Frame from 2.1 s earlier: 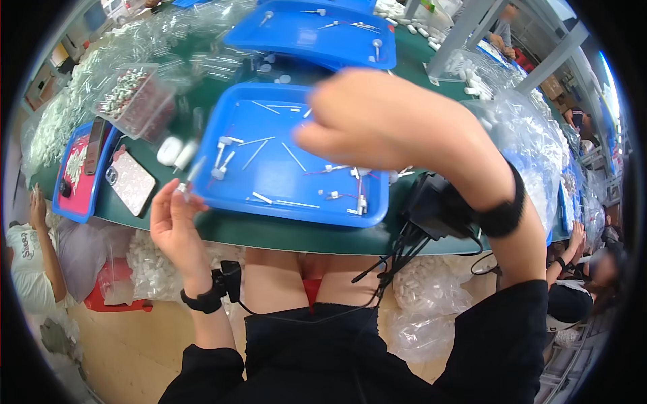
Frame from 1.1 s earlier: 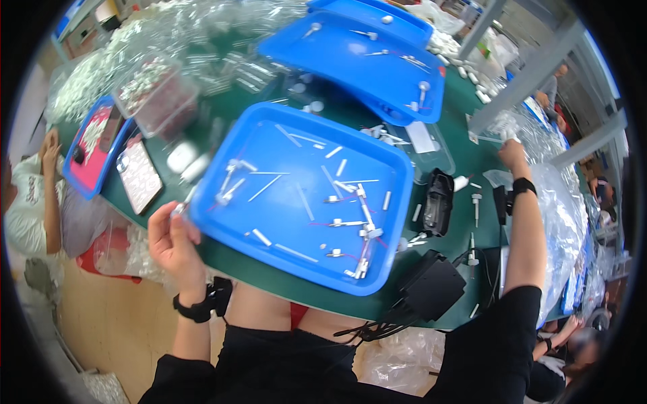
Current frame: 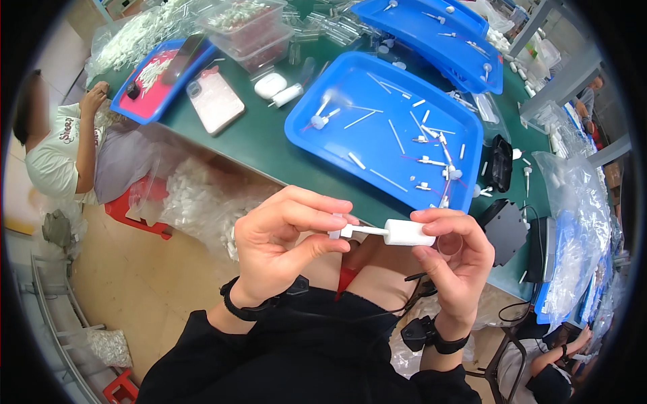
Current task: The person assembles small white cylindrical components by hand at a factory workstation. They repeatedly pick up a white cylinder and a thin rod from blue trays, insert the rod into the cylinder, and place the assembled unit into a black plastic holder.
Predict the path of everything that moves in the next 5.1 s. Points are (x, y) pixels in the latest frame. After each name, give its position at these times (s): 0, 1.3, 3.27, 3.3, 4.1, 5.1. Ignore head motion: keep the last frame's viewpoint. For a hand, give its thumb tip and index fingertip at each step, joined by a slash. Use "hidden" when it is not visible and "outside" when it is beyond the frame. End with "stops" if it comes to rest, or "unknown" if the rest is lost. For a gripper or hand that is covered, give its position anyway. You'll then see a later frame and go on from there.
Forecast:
thin white rod with grey cap: (356, 230) (326, 244) (350, 257) (350, 257) (348, 272) (374, 226)
white cylinder: (408, 233) (355, 243) (375, 259) (374, 258) (372, 273) (382, 231)
clear plastic tube: (450, 243) (427, 251) (386, 262) (385, 262) (381, 275) (385, 236)
left hand: (341, 242)/(337, 224) (338, 263)/(338, 228) (339, 258)/(348, 244) (339, 259)/(349, 246) (343, 275)/(347, 261) (358, 257)/(359, 187)
right hand: (414, 252)/(428, 229) (378, 277)/(412, 218) (367, 271)/(376, 244) (365, 271)/(375, 245) (366, 282)/(366, 275) (373, 244)/(373, 224)

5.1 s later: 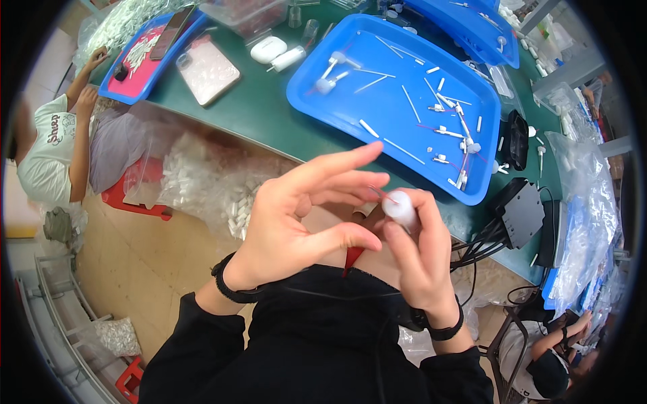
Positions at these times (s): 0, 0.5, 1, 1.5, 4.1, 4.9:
thin white rod with grey cap: (392, 203) (423, 210) (426, 218) (404, 214) hidden hidden
white cylinder: (401, 209) (419, 223) (418, 221) (399, 220) hidden hidden
clear plastic tube: (404, 214) (417, 226) (416, 223) (398, 222) hidden hidden
left hand: (377, 240)/(378, 160) (349, 236)/(357, 191) (346, 235)/(355, 202) (337, 235)/(342, 201) unknown
right hand: (391, 224)/(390, 201) (441, 193)/(410, 237) (428, 184)/(417, 233) (408, 185)/(402, 231) unknown

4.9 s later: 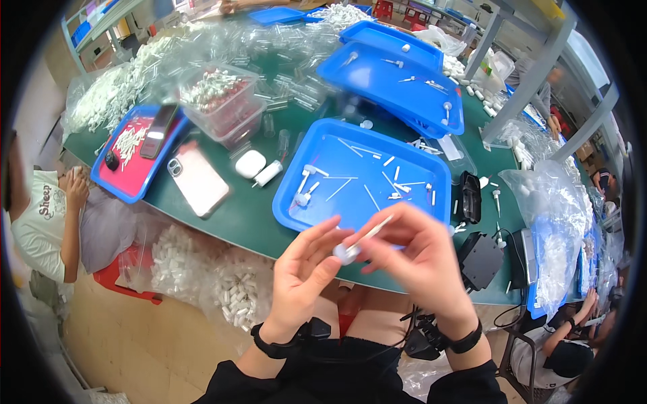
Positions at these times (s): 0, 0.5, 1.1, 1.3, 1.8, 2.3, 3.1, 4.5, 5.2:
thin white rod with grey cap: (359, 242) (269, 244) (326, 278) (324, 279) (327, 275) (317, 277) (384, 275) (376, 339) (369, 332)
white cylinder: hidden hidden hidden hidden hidden hidden (508, 245) (422, 336) (391, 329)
clear plastic tube: hidden hidden hidden hidden hidden hidden hidden (462, 337) (430, 332)
left hand: (332, 256)/(333, 224) (249, 255)/(246, 242) (309, 285)/(302, 263) (314, 285)/(305, 254) (317, 283)/(310, 263) (309, 282)/(300, 264) (363, 284)/(355, 266) (356, 342)/(357, 335) (369, 338)/(364, 325)
right hand: (372, 237)/(371, 227) (311, 110)/(308, 106) (306, 100)/(302, 94) (410, 138)/(412, 137) (481, 183)/(474, 164) (528, 183)/(531, 172) (501, 255)/(512, 226) (415, 345)/(431, 327) (397, 329)/(401, 323)

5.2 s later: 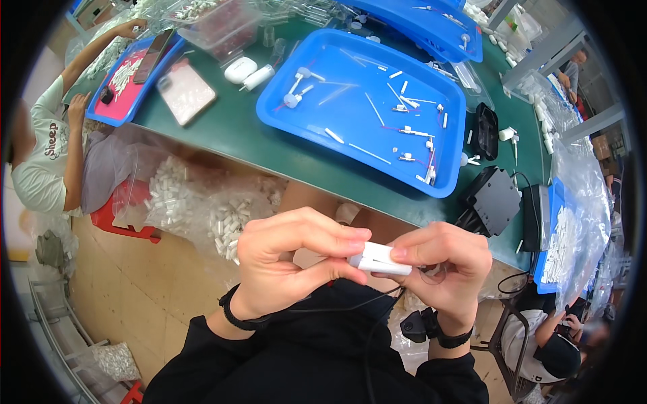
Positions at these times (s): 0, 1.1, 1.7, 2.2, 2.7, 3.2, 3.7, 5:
thin white rod with grey cap: (355, 259) (345, 247) (345, 265) (356, 273) (355, 267) (348, 263) (350, 270) (386, 225)
white cylinder: (384, 260) (371, 250) (374, 268) (383, 276) (374, 271) (372, 267) (365, 271) (385, 240)
clear plastic tube: (434, 272) (408, 258) (405, 273) (393, 278) (381, 274) (378, 269) (369, 272) (384, 245)
left hand: (355, 268)/(349, 246) (346, 259)/(341, 251) (355, 280)/(352, 264) (356, 286)/(359, 255) (350, 270)/(358, 258) (350, 280)/(346, 248) (350, 281)/(353, 266) (331, 248)/(322, 189)
right hand: (392, 262)/(397, 251) (380, 268)/(406, 242) (368, 282)/(386, 251) (368, 290)/(389, 261) (365, 283)/(381, 266) (359, 280)/(379, 259) (360, 283)/(375, 266) (398, 210)/(379, 254)

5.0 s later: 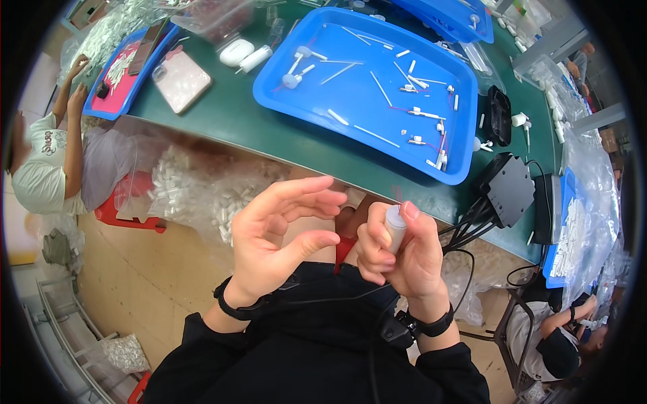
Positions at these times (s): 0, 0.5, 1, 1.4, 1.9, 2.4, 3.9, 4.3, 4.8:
thin white rod with grey cap: (395, 215) (397, 211) (389, 213) (377, 220) (213, 188) hidden hidden hidden hidden
white cylinder: (394, 231) (396, 222) (384, 222) (371, 224) (217, 191) hidden hidden hidden hidden
clear plastic tube: (393, 236) (395, 225) (382, 227) (370, 226) (219, 193) hidden hidden hidden hidden
thin white rod with grey cap: (300, 57) (300, 57) (300, 57) (300, 57) (300, 57) (300, 57) (229, 141) (222, 159) (221, 139)
left hand: (336, 240)/(326, 175) (323, 242)/(321, 199) (322, 240)/(324, 207) (324, 241)/(322, 204) (226, 199)/(229, 181) (215, 202)/(224, 215) (221, 137)/(204, 107) (217, 150)/(212, 121) (205, 137)/(209, 118)
right hand: (409, 198)/(387, 246) (407, 198)/(394, 238) (397, 185)/(383, 235) (368, 190)/(370, 236) (227, 201)/(248, 200) (325, 48)/(315, 42) (551, 132)/(561, 123) (554, 145)/(557, 136) (501, 31)/(507, 41)

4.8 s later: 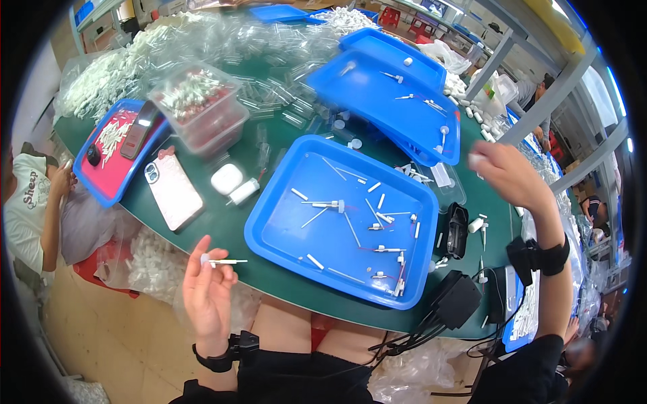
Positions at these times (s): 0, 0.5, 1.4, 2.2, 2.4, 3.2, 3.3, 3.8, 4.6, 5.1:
thin white rod with grey cap: (219, 262) (235, 262) (320, 298) (333, 324) (338, 331) (288, 304) (290, 310) (323, 325) (321, 341) (336, 343)
white cylinder: (477, 162) (456, 205) (371, 323) (374, 337) (371, 350) (312, 313) (313, 319) (341, 335) (348, 350) (360, 357)
clear plastic tube: hidden hidden hidden hidden hidden hidden hidden (387, 337) (378, 353) (370, 359)
left hand: (207, 262)/(208, 239) (218, 273)/(214, 254) (302, 321)/(297, 296) (330, 346)/(327, 326) (335, 352)/(335, 328) (299, 325)/(292, 307) (302, 330)/(299, 311) (319, 342)/(323, 332) (336, 352)/(344, 345) (332, 354)/(338, 347)
right hand: (476, 160)/(480, 163) (307, 124)/(315, 116) (365, 332)/(371, 309) (367, 342)/(376, 329) (369, 356)/(372, 344) (344, 248)/(349, 224) (351, 238)/(355, 222) (376, 345)/(387, 325) (358, 356)/(365, 337) (354, 366)/(362, 348)

